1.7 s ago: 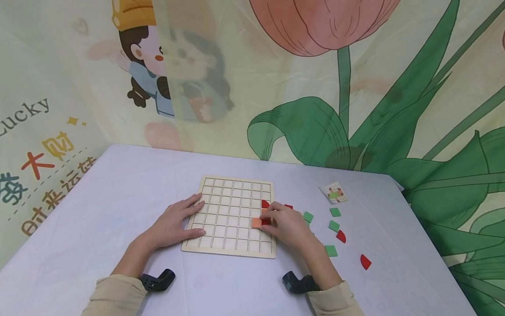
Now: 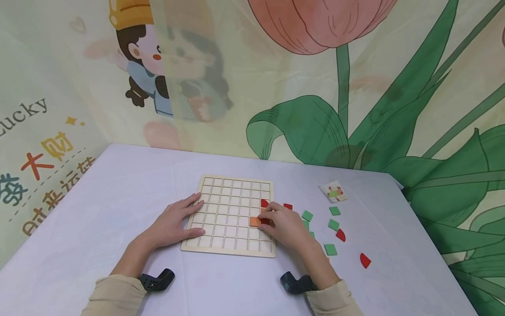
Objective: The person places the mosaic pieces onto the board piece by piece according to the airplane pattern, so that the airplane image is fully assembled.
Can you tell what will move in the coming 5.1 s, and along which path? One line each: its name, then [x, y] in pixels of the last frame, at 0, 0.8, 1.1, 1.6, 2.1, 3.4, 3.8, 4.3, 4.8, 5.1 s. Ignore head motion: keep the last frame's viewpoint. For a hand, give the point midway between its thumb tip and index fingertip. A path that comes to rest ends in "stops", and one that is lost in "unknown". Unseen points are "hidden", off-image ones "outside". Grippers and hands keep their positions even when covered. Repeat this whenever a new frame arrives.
right hand: [258, 224] [257, 224] [257, 224] [258, 221] [286, 210] [294, 221] [294, 221] [293, 220] [292, 219] [289, 217]

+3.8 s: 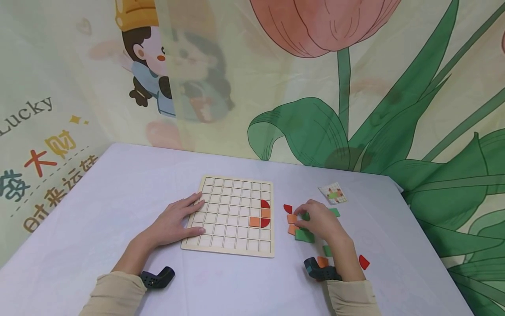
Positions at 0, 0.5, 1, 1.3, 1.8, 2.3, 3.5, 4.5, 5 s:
orange square tile: [292, 219] [291, 218] [290, 216] [287, 215] [276, 213] [263, 208] [255, 211] stops
right hand: [294, 222] [293, 221] [292, 220] [289, 218] [279, 216] [265, 211] [258, 212] stops

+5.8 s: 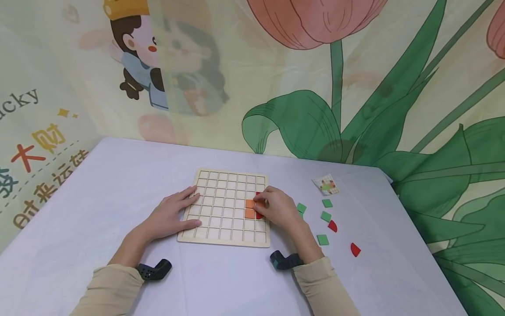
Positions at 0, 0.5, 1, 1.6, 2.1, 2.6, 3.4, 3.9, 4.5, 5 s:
right hand: [253, 205] [256, 201] [284, 194] [303, 204] stops

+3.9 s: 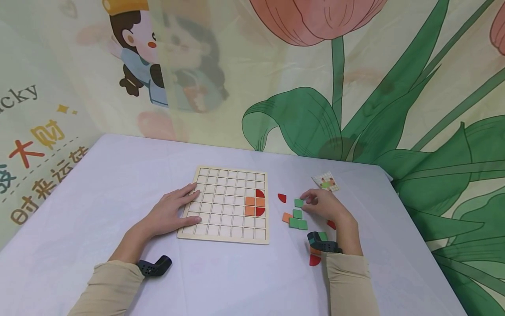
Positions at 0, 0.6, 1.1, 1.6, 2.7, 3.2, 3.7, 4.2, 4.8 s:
green square tile: [298, 203] [298, 202] [297, 200] [296, 200] [291, 194] [285, 194] [276, 194] [268, 197] [258, 201]
right hand: [301, 204] [301, 204] [300, 203] [299, 202] [294, 197] [287, 197] [279, 198] [270, 200] [260, 204]

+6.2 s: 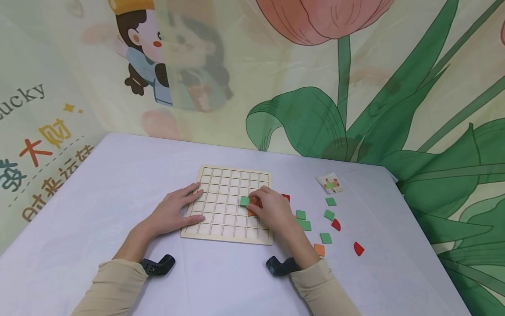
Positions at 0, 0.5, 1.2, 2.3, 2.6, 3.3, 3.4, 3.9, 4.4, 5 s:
right hand: [247, 204] [247, 202] [247, 201] [244, 202] [245, 201] [270, 194] [277, 196] [298, 212] [299, 215] [296, 210]

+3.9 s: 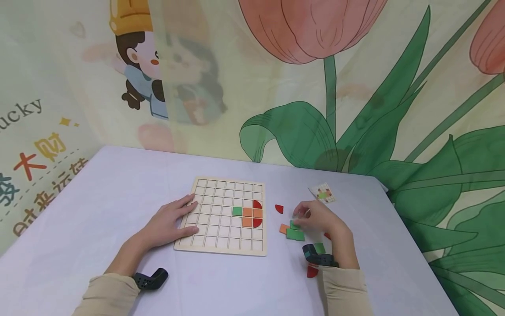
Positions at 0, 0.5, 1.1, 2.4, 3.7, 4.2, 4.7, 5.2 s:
green square tile: [294, 225] [293, 222] [291, 217] [289, 214] [262, 208] [246, 211] [239, 216] [237, 220]
right hand: [292, 221] [292, 224] [289, 219] [288, 217] [260, 211] [246, 213] [238, 218] [237, 222]

